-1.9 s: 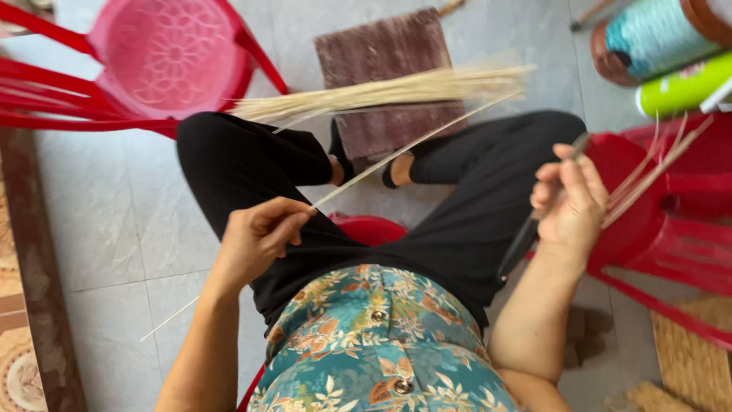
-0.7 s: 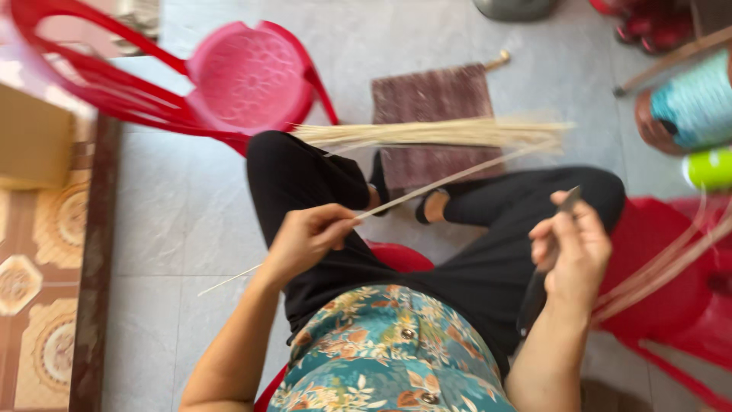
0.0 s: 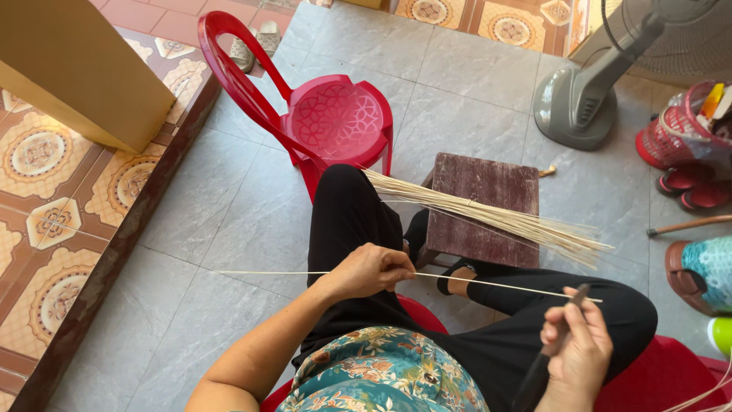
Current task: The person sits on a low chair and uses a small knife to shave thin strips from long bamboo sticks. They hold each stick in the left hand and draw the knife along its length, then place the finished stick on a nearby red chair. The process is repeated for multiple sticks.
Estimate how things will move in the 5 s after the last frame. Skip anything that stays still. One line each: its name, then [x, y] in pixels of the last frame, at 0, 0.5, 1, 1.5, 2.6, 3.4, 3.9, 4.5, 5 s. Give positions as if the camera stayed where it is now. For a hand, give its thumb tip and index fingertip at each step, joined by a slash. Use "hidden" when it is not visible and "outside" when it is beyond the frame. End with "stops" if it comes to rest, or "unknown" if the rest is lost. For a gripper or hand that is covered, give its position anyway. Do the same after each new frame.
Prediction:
small knife with black handle: [551, 343] [497, 343] [456, 348] [460, 335] [474, 312] [478, 297] [544, 321] [604, 361] [490, 318]
thin bamboo stick: [409, 274] [348, 150] [330, 150] [392, 185] [420, 271] [489, 261] [477, 269] [416, 274] [465, 270]
left hand: [412, 275]/[411, 274] [353, 163]/[356, 151] [335, 161]/[337, 154] [394, 187]/[398, 183] [445, 274]/[448, 270] [452, 269]/[456, 265] [396, 272]/[399, 268] [358, 268]/[363, 268] [429, 276]/[436, 277]
right hand: [573, 305]/[572, 291] [499, 308]/[485, 292] [440, 321]/[422, 301] [446, 313]/[435, 272] [471, 290]/[457, 267] [473, 282]/[473, 256] [553, 285]/[555, 265] [633, 325]/[645, 308] [483, 295]/[482, 268]

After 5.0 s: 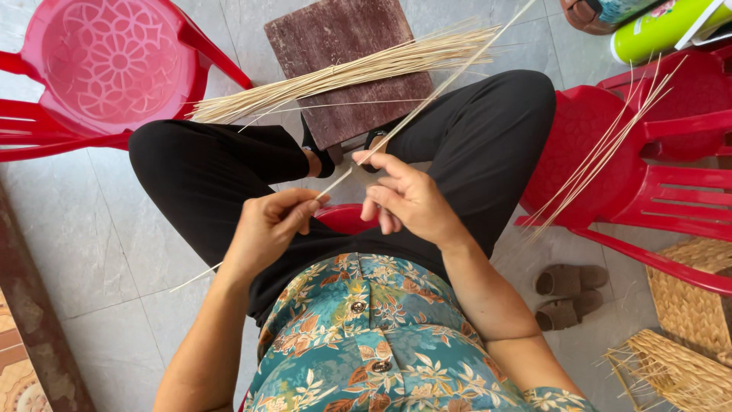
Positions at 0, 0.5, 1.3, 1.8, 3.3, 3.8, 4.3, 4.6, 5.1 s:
small knife with black handle: [395, 206] [477, 176] [463, 185] [472, 173] [643, 218] [677, 170] [701, 136] [713, 119] [657, 159]
thin bamboo stick: [349, 172] [372, 176] [354, 186] [332, 192] [542, 176] [619, 206] [675, 228] [616, 193] hidden
thin bamboo stick: [337, 104] [337, 104] [337, 104] [337, 104] [337, 104] [337, 104] [337, 104] [336, 110] [332, 73]
left hand: [315, 204]/[325, 197] [292, 225]/[301, 223] [341, 200]/[348, 193] [331, 201]/[336, 186] [404, 156]/[408, 133] [326, 118]/[327, 97] [334, 111]/[329, 95] [332, 109]/[323, 100] [336, 68]/[335, 66]
right hand: [375, 190]/[362, 159] [475, 130]/[468, 115] [451, 165]/[442, 143] [458, 160]/[470, 99] [711, 160]/[679, 170] unknown

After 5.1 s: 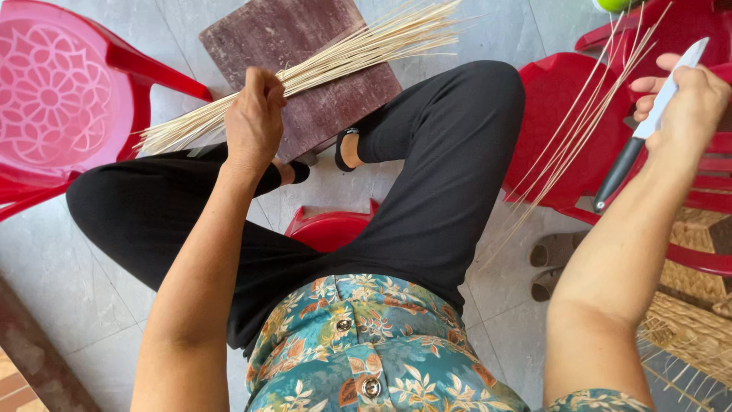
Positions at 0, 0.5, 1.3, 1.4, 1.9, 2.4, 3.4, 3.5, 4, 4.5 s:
small knife with black handle: [647, 126] [372, 238] [448, 180] [485, 177] [367, 251] [417, 216] [368, 236] [385, 227] [585, 123] [372, 236]
thin bamboo stick: [274, 86] [333, 178] [300, 221] [281, 241] [314, 229] [339, 209] [350, 195] [349, 203] [299, 208] [358, 185]
left hand: [277, 81]/[274, 79] [317, 207]/[315, 185] [248, 267]/[263, 260] [238, 280]/[252, 274] [304, 248]/[311, 237] [272, 271]/[286, 262] [304, 254]/[318, 245] [302, 259]/[316, 249] [231, 280]/[245, 275] [306, 246]/[318, 238]
right hand: [682, 68]/[666, 53] [347, 217]/[330, 172] [441, 135]/[435, 114] [489, 126]/[490, 101] [351, 237]/[334, 197] [406, 184]/[395, 159] [348, 221]/[333, 196] [365, 205]/[353, 179] [586, 81]/[582, 50] [351, 220]/[338, 195]

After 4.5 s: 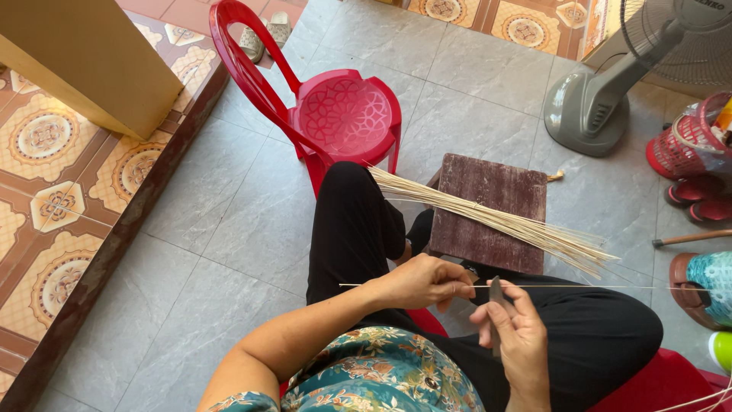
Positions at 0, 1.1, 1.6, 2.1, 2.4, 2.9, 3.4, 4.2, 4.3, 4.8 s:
small knife with black handle: [496, 326] [499, 330] [556, 347] [636, 399] [533, 335] [471, 306] [502, 313] [524, 324] [549, 339] [469, 309]
thin bamboo stick: [520, 286] [488, 268] [501, 284] [376, 215] [369, 214] [394, 231] [466, 251] [443, 272] [434, 271] [446, 272]
left hand: [469, 290]/[471, 293] [454, 274]/[457, 278] [426, 282]/[427, 289] [355, 226]/[363, 233] [361, 180]/[366, 168] [454, 250]/[459, 243] [462, 280]/[467, 271] [428, 275]/[435, 270] [417, 273]/[424, 267] [444, 278]/[450, 274]
right hand: [493, 303]/[492, 282] [497, 307]/[496, 280] [570, 305]/[578, 286] [680, 367]/[696, 358] [542, 310]/[534, 291] [469, 289]/[475, 252] [501, 287]/[503, 259] [530, 288]/[525, 273] [571, 297]/[569, 281] [469, 295]/[465, 269]

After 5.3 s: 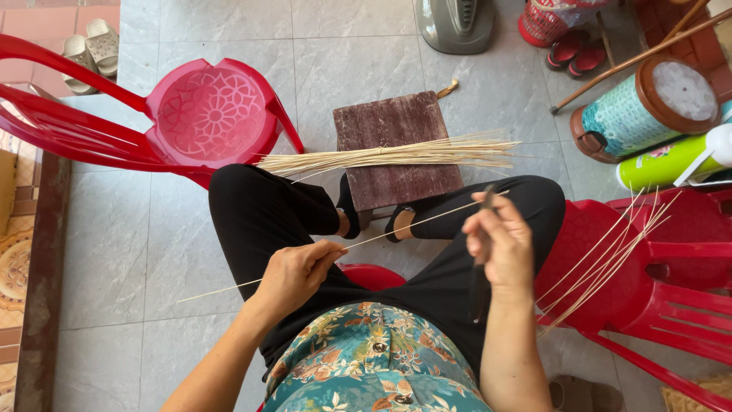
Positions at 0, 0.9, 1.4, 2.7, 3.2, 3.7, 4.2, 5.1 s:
small knife with black handle: [480, 254] [410, 255] [449, 248] [495, 259] [444, 259] [469, 260] [457, 254] [437, 256]
thin bamboo stick: [349, 246] [387, 232] [365, 246] [295, 262] [345, 269] [302, 265] [351, 264] [367, 260]
left hand: [337, 259]/[342, 248] [365, 248]/[366, 238] [350, 256]/[359, 260] [322, 244]/[331, 249] [369, 257]/[374, 263] [335, 243]/[344, 249] [364, 260]/[368, 267] [375, 260]/[379, 266]
right hand: [486, 211]/[479, 198] [402, 239]/[389, 224] [442, 218]/[434, 204] [487, 221]/[484, 197] [436, 230]/[429, 216] [462, 228]/[456, 202] [453, 225]/[447, 210] [429, 234]/[421, 221]

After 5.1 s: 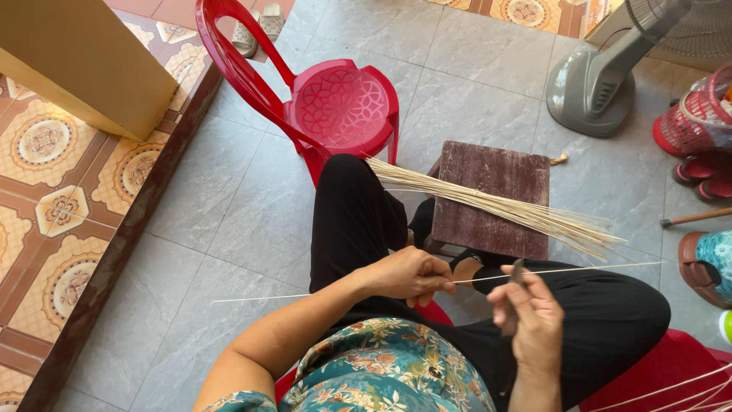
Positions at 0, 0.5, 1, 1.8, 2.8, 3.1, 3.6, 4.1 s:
small knife with black handle: [511, 309] [596, 350] [489, 311] [551, 333] [537, 318] [491, 302] [577, 341] [512, 305]
thin bamboo stick: [440, 283] [379, 267] [454, 278] [386, 266] [418, 261] [438, 271] [398, 260] [426, 274]
left hand: [453, 286]/[451, 293] [421, 262]/[420, 273] [460, 282]/[459, 284] [429, 262]/[431, 269] [435, 258]/[438, 269] [449, 271]/[449, 283] [412, 259]/[414, 271] [442, 273]/[443, 286]
right hand: [511, 285]/[506, 268] [617, 304]/[618, 288] [483, 287]/[478, 270] [552, 299]/[552, 274] [539, 298]/[534, 272] [488, 284]/[483, 264] [601, 299]/[601, 281] [514, 285]/[508, 268]

